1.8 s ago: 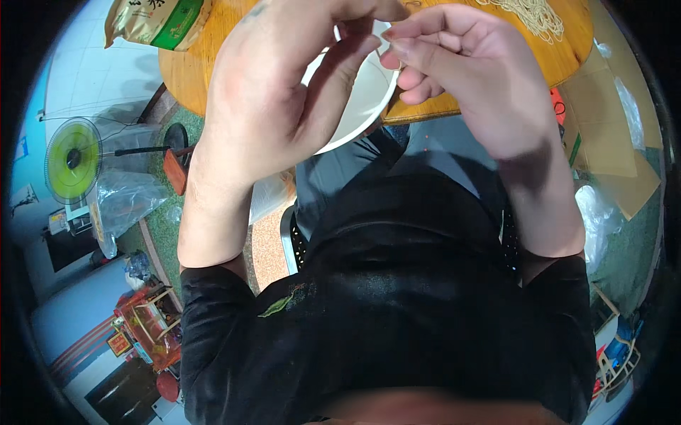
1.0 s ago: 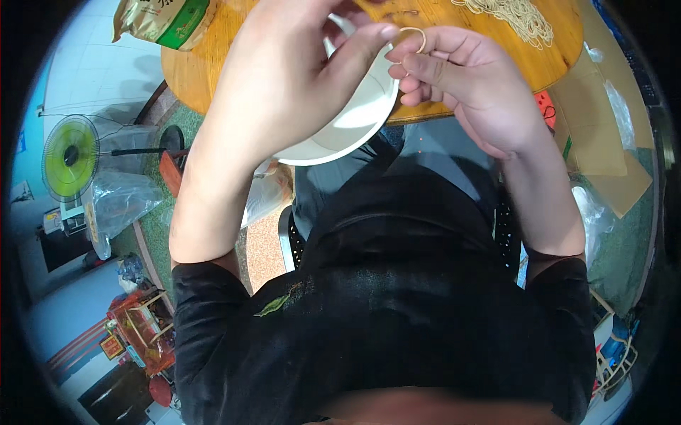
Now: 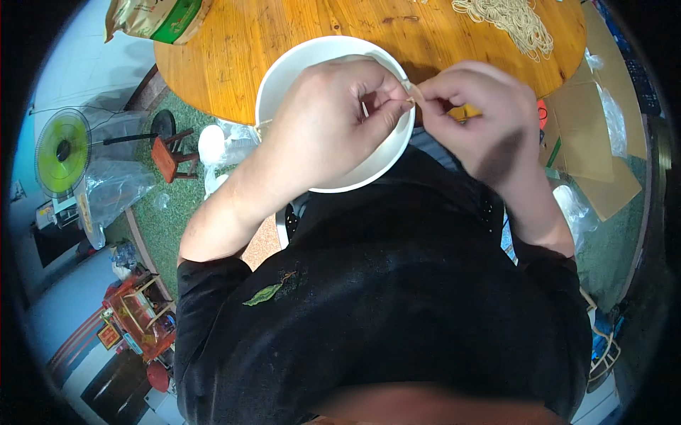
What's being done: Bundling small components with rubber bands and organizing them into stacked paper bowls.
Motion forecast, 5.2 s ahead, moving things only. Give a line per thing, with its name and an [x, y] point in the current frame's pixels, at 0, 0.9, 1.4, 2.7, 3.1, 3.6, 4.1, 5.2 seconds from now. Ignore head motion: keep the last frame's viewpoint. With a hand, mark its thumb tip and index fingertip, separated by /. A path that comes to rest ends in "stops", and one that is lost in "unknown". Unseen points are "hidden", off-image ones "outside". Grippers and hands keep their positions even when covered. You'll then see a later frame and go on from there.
orange paper bucket with white interior: [335, 114] [330, 103] [333, 104] [346, 65] [435, 37] hidden outside hidden
beige twine string: [411, 96] [402, 98] [407, 100] [436, 73] [389, 43] hidden hidden hidden
left hand: [404, 106]/[395, 102] [402, 78]/[407, 69] [407, 78]/[410, 73] [394, 136]/[395, 80] [387, 81]/[375, 53] [360, 36]/outside [357, 75]/[347, 54] [360, 77]/[349, 58]
right hand: [421, 104]/[421, 89] [411, 114]/[407, 105] [414, 105]/[415, 99] [448, 74]/[460, 40] [473, 148]/[485, 45] unknown

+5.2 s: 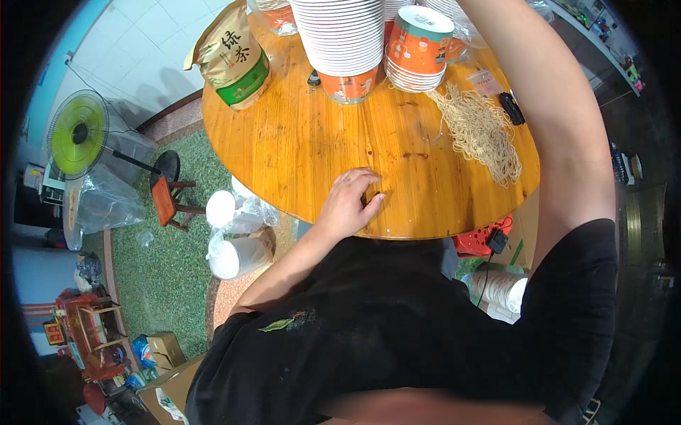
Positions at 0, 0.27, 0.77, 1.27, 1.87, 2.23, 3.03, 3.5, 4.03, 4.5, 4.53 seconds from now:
beige twine string: hidden hidden hidden hidden hidden hidden hidden [459, 142] [412, 243] [415, 208] [415, 206]

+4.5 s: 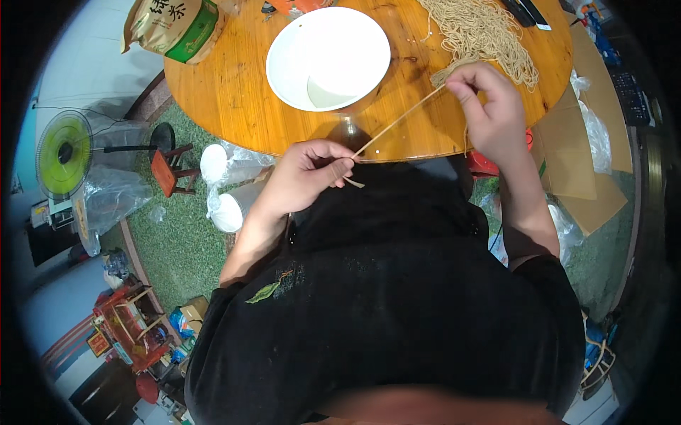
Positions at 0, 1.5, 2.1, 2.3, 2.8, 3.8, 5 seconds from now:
orange paper bucket with white interior: [328, 60] [328, 60] [327, 59] [326, 63] [326, 66] [321, 72] [327, 78]
beige twine string: [402, 119] [424, 107] [443, 94] stops
left hand: [349, 164]/[355, 162] [363, 157]/[361, 160] [348, 111]/[357, 76] [353, 111]/[361, 82] [364, 114]/[364, 89] [359, 97]/[360, 94] [375, 104]/[373, 103]
right hand: [452, 84]/[453, 83] [375, 154]/[376, 150] [377, 113]/[381, 112] [374, 112]/[376, 113] [372, 108]/[373, 109] [373, 102]/[376, 104] [376, 124]/[374, 121]

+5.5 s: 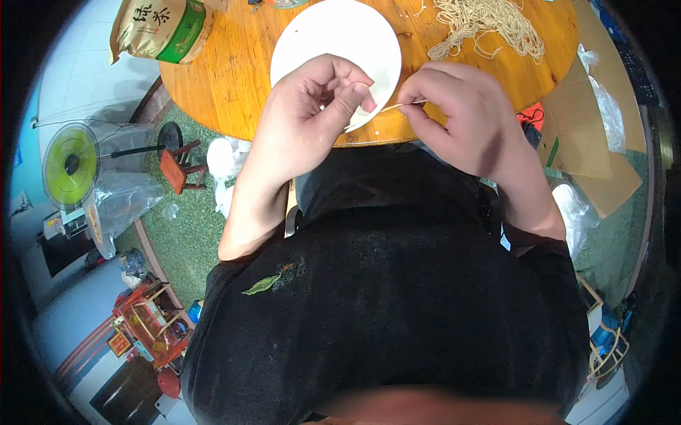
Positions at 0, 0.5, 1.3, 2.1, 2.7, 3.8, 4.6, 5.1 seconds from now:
orange paper bucket with white interior: [335, 62] [344, 64] [342, 62] [341, 52] [343, 51] [353, 54] [350, 44] [346, 55]
beige twine string: [397, 105] [380, 101] [375, 103] [373, 83] [370, 78] [388, 91] [380, 88] [376, 96]
left hand: [363, 87]/[369, 83] [361, 91]/[362, 76] [375, 110]/[376, 97] [370, 98]/[357, 79] [360, 82]/[352, 61] [374, 96]/[370, 73] [369, 90]/[364, 63] [371, 108]/[367, 85]
right hand: [411, 108]/[417, 102] [395, 96]/[399, 93] [394, 91]/[393, 84] [387, 75]/[378, 62] [384, 71]/[378, 61] [411, 86]/[416, 84] [376, 105]/[385, 98] [384, 101]/[389, 103]

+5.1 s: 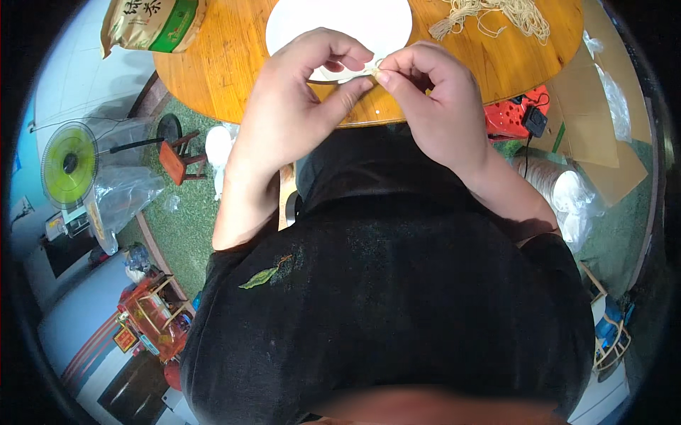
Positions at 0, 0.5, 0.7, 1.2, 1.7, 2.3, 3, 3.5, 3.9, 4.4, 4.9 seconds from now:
orange paper bucket with white interior: [339, 30] [334, 31] [335, 29] [336, 29] [332, 26] [326, 31] [330, 37] [333, 37] [338, 40] stops
beige twine string: [373, 70] [378, 72] [379, 69] [374, 64] [378, 62] [388, 65] [459, 68] [454, 65] [400, 60] [397, 56] [400, 52]
left hand: [368, 82]/[363, 58] [369, 81]/[373, 66] [368, 77]/[374, 66] [365, 68]/[364, 66] [339, 69]/[338, 64] [348, 82]/[344, 78] [371, 69]/[380, 51] [388, 69]/[385, 66] [390, 68]/[383, 69] [378, 50]/[377, 50] [384, 53]/[390, 51]
right hand: [382, 75]/[388, 78] [383, 71]/[383, 71] [383, 71]/[382, 71] [387, 67]/[385, 58] [396, 61]/[398, 60] [395, 73]/[406, 65] [387, 88]/[386, 85] [401, 83]/[404, 76] [403, 84]/[404, 78] [402, 77]/[398, 74] [395, 62]/[404, 52]

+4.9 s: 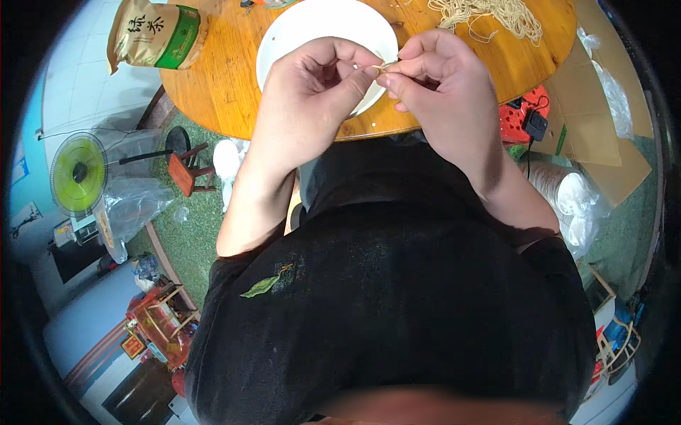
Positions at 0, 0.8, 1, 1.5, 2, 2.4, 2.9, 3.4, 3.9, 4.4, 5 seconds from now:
orange paper bucket with white interior: [328, 57] [328, 56] [327, 54] [321, 53] [322, 55] [322, 60] [326, 60] [329, 58] [325, 48] [337, 46] [305, 52]
beige twine string: [386, 67] [387, 70] [383, 69] [390, 66] [388, 65] [395, 75] [394, 75] [393, 96] [389, 92] [390, 76] [369, 27]
left hand: [370, 70]/[377, 66] [373, 79]/[378, 74] [371, 78]/[372, 74] [368, 76]/[368, 63] [372, 74]/[369, 62] [372, 70]/[379, 67] [374, 74]/[373, 78] [369, 72]/[360, 67] [378, 99]/[375, 83] [367, 107]/[365, 101] [254, 99]/[254, 87]
right hand: [382, 77]/[391, 66] [389, 78]/[412, 68] [390, 71]/[403, 63] [394, 71]/[410, 56] [385, 74]/[402, 71] [380, 82]/[403, 87] [387, 81]/[408, 84] [416, 112]/[439, 95] [402, 105]/[399, 78] [421, 62]/[413, 52] outside

